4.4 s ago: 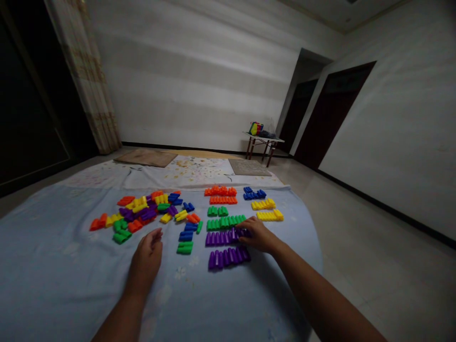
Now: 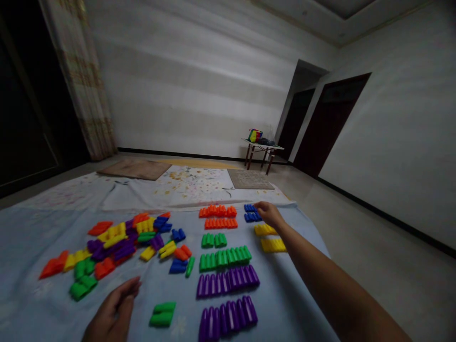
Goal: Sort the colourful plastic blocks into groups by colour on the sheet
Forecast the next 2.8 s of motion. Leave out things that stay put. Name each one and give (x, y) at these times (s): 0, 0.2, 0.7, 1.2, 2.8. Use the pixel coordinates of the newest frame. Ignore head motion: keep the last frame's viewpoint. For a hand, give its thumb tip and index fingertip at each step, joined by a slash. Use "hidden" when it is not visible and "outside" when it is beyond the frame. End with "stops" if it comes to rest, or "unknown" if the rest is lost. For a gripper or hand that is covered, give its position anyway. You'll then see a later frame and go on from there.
blue plastic block: (178, 266) (178, 266) (176, 266) (172, 268) (265, 256)
right hand: (258, 212)/(251, 208) (233, 232)/(225, 229) (174, 275)/(176, 263) (165, 281)/(174, 263) (269, 265)/(259, 248)

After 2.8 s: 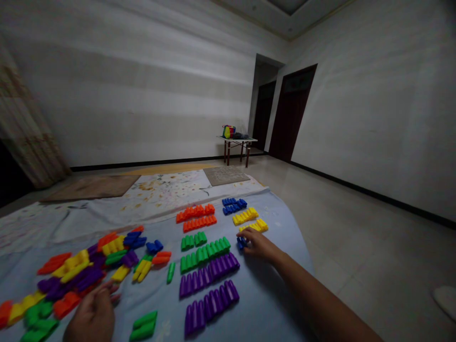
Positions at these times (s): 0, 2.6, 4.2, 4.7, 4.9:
blue plastic block: (242, 242) (219, 205) stops
right hand: (246, 250)/(236, 237) (222, 206)/(223, 203) (277, 229)/(276, 220) (253, 229)/(250, 219) (208, 241)/(202, 235)

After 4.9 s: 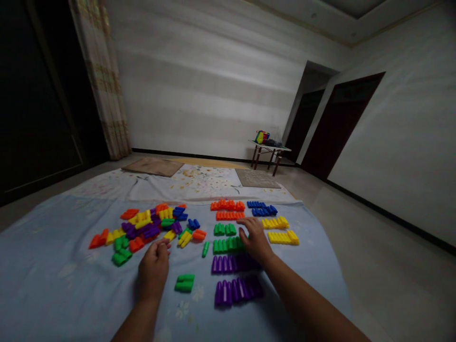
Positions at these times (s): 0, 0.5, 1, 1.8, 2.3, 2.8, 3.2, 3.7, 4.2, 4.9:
orange two-prong block: (199, 236) (197, 235) (198, 241) (236, 196) (242, 200) (241, 199) (230, 199) (224, 200) stops
right hand: (241, 231)/(236, 225) (201, 236)/(197, 233) (197, 232)/(202, 224) (238, 201)/(237, 191) (244, 201)/(244, 197) (242, 200)/(242, 196) (231, 203)/(230, 194) (227, 205)/(224, 197) (222, 202)/(219, 195) (184, 243)/(177, 237)

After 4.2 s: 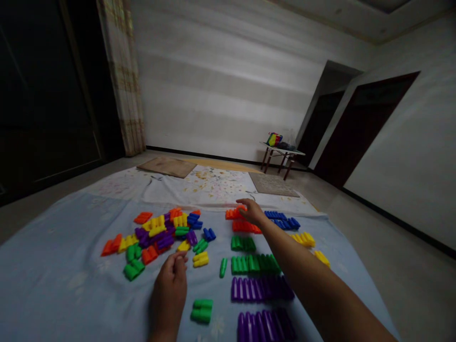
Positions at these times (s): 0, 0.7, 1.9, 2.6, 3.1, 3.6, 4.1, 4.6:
orange three-prong block: hidden hidden (157, 247) (179, 244) (196, 249) (202, 251) (249, 228) (252, 211)
left hand: (181, 257)/(185, 256) (177, 258)/(183, 253) (152, 265)/(141, 255) (165, 260)/(161, 248) (201, 259)/(193, 242) (204, 261)/(199, 243) (247, 238)/(243, 224) (256, 227)/(256, 218)
right hand: (240, 209)/(236, 202) (201, 256)/(193, 248) (155, 255)/(162, 241) (187, 243)/(175, 243) (207, 250)/(202, 245) (293, 246)/(286, 242) stops

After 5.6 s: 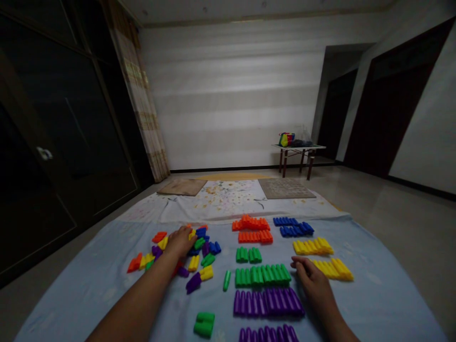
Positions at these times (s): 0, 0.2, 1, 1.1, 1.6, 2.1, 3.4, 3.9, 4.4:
orange plastic block: (135, 263) (135, 263) (135, 263) (135, 263) (135, 263) (150, 268) (189, 272) (192, 269) (253, 213)
yellow three-prong block: (192, 234) (196, 251) (221, 304) stops
flat orange block: (160, 237) (160, 237) (165, 235) (165, 237) (168, 251) (173, 269) stops
left hand: (196, 236)/(194, 230) (199, 248)/(199, 241) (171, 234)/(167, 232) (174, 235)/(170, 234) (178, 266)/(179, 260) (152, 266)/(153, 259) (188, 279)/(197, 262) (195, 274)/(197, 256) (252, 219)/(252, 209)

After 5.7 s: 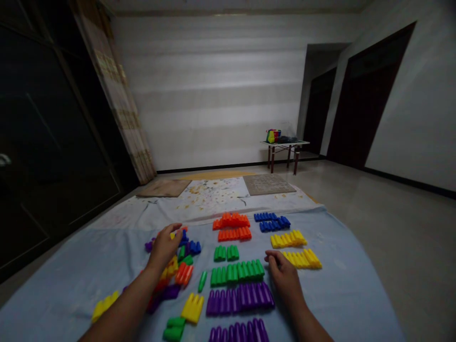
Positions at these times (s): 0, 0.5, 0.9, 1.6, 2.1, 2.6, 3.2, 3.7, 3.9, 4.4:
orange plastic block: (184, 275) (184, 275) (186, 268) (187, 279) (198, 247) (216, 221) stops
left hand: (181, 231)/(182, 226) (167, 263)/(170, 261) (184, 269)/(186, 265) (187, 292)/(185, 275) (196, 253)/(196, 241) (214, 226)/(213, 219) (210, 228)/(208, 220) (194, 229)/(193, 229) (182, 243)/(183, 243) (163, 270)/(167, 259)

